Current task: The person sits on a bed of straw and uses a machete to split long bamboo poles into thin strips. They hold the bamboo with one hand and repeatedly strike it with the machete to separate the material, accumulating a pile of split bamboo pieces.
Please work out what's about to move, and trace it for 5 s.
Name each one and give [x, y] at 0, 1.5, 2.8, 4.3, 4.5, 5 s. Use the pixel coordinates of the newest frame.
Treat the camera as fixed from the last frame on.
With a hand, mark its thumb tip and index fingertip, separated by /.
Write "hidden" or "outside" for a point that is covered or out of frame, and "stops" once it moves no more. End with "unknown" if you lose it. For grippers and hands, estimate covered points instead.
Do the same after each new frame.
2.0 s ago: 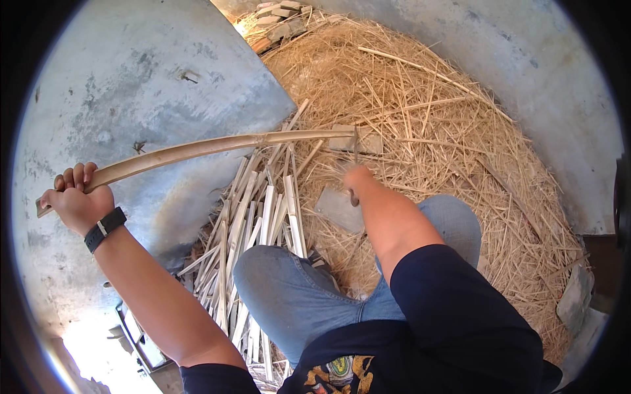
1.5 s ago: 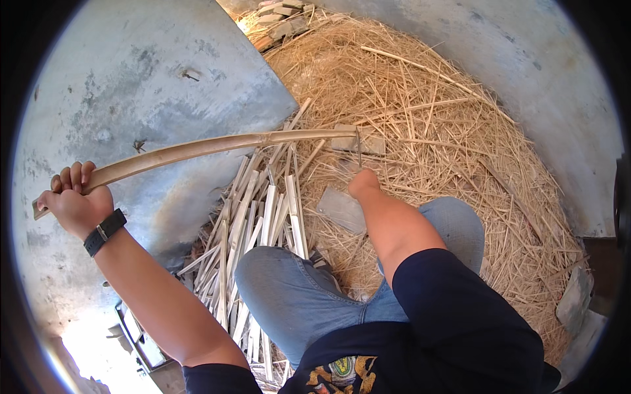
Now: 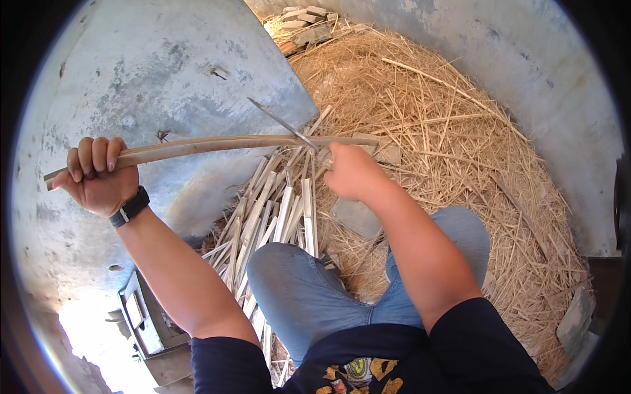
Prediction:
long bamboo strip: [217, 144] [216, 147] [221, 163] [224, 147] [223, 149] [221, 159]
machete: [294, 132] [284, 137] [351, 166] [323, 174] [314, 170] [282, 156]
left hand: [51, 188]/[81, 180] [48, 205]/[79, 191] [67, 215]/[99, 206] [59, 201]/[90, 165] [58, 205]/[90, 169] [67, 222]/[94, 186]
right hand: [332, 172]/[334, 157] [325, 188]/[326, 167] [345, 193]/[355, 179] [322, 198]/[332, 189] [307, 200]/[316, 191] [309, 202]/[316, 192]

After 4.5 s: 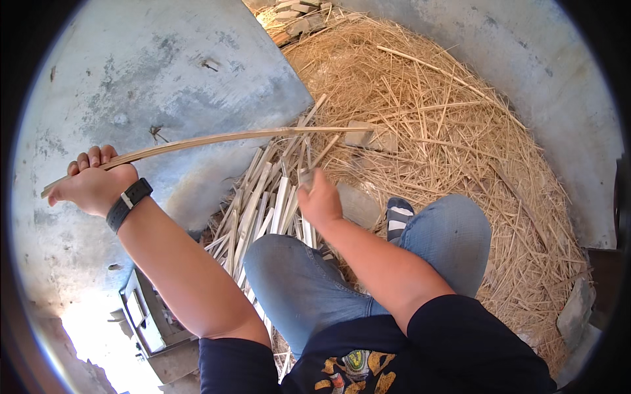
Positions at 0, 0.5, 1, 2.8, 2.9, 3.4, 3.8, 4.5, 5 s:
long bamboo strip: [212, 139] [211, 150] [210, 162] [244, 170] [241, 171] [221, 177] [225, 189] [243, 189] [243, 198]
machete: [308, 158] [274, 144] [250, 157] [233, 136] [228, 152] [235, 155] [274, 96] [261, 172] [376, 68]
left hand: [49, 208]/[78, 169] [59, 225]/[84, 186] [71, 239]/[92, 202] [212, 273]/[206, 277] [212, 274]/[206, 279] [209, 282]/[207, 290] [213, 290]/[211, 302] [218, 298]/[214, 307] [212, 299]/[210, 303]
right hand: [301, 189]/[310, 179] [303, 191]/[310, 180] [287, 199]/[293, 182] [305, 172]/[306, 148] [305, 176]/[303, 155] [314, 153]/[311, 143] [336, 129]/[335, 121] [328, 152]/[323, 142] [373, 94]/[378, 81]

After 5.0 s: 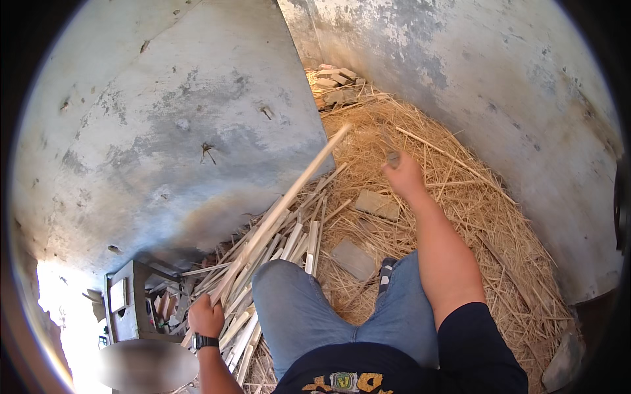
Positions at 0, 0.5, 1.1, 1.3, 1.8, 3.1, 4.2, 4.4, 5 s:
long bamboo strip: [266, 228] [273, 203] [274, 205] [285, 195] [281, 198] [291, 200] [390, 121] [379, 118] [325, 99]
machete: [388, 148] [322, 141] [344, 123] [287, 188] [363, 120] [303, 180] [404, 100] [391, 100] [354, 104]
left hand: [214, 302]/[210, 306] [245, 253]/[235, 263] [248, 254]/[238, 266] [259, 243]/[249, 256] [254, 249]/[243, 260] [274, 235]/[263, 245] [310, 145]/[306, 142] [273, 31]/[284, 41] outside
right hand: [383, 167]/[388, 158] [349, 188]/[349, 179] [362, 172]/[368, 163] [340, 202]/[341, 190] [376, 157]/[379, 157] [341, 211]/[344, 202] [381, 149]/[391, 146] [368, 155]/[377, 150] [356, 179]/[356, 165]

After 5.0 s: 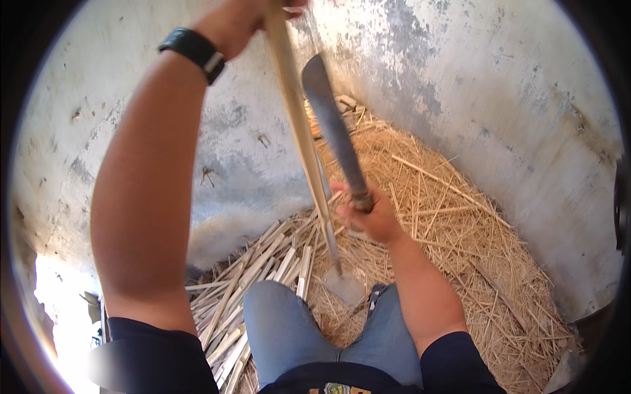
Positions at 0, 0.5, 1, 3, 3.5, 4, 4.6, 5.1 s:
long bamboo strip: [303, 138] [255, 170] [261, 175] hidden hidden [223, 207] stops
machete: [338, 138] [351, 149] [318, 231] [297, 252] [307, 252] [267, 238] [262, 224] [277, 224]
left hand: outside [167, 54]/[198, 59] [173, 57]/[197, 66] unknown
right hand: [339, 209]/[340, 195] [350, 195]/[357, 194] [313, 261]/[320, 253] [292, 265]/[298, 257] [305, 267]/[310, 260] [281, 269]/[287, 260] [279, 260]/[285, 253] [286, 255]/[292, 246]

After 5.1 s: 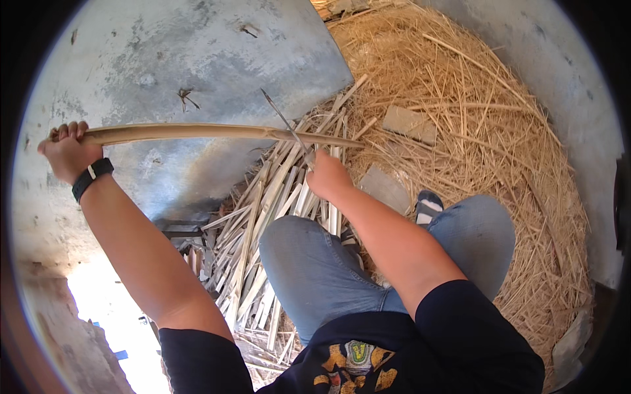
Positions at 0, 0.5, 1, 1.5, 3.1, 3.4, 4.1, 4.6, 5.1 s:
machete: [291, 130] [326, 138] [310, 141] [316, 149] [312, 154] [333, 167] [277, 139] [278, 142] [318, 140]
right hand: [310, 169]/[315, 155] [338, 177]/[344, 165] [322, 185]/[329, 176] [325, 178]/[329, 167] [326, 184]/[329, 174] [334, 188]/[342, 179] [300, 180]/[308, 165] [303, 184]/[310, 173] [318, 178]/[325, 172]

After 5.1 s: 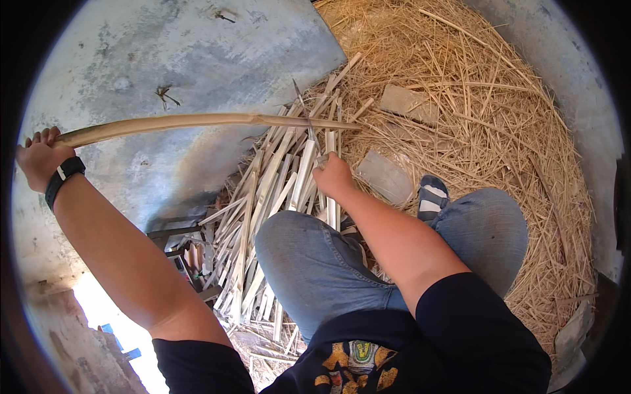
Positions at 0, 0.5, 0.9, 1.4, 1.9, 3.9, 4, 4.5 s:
long bamboo strip: [197, 120] [192, 114] [194, 106] [197, 116] [199, 126] [189, 266] [190, 274] [170, 228]
machete: [310, 126] [301, 119] [330, 145] [332, 138] [337, 142] [257, 122] [228, 195] [291, 58]
right hand: [311, 167]/[319, 160] [310, 167]/[317, 158] [326, 168]/[331, 159] [329, 173]/[337, 165] [332, 167]/[339, 161] [339, 174]/[329, 146] [333, 206]/[319, 177] [353, 131]/[347, 105]

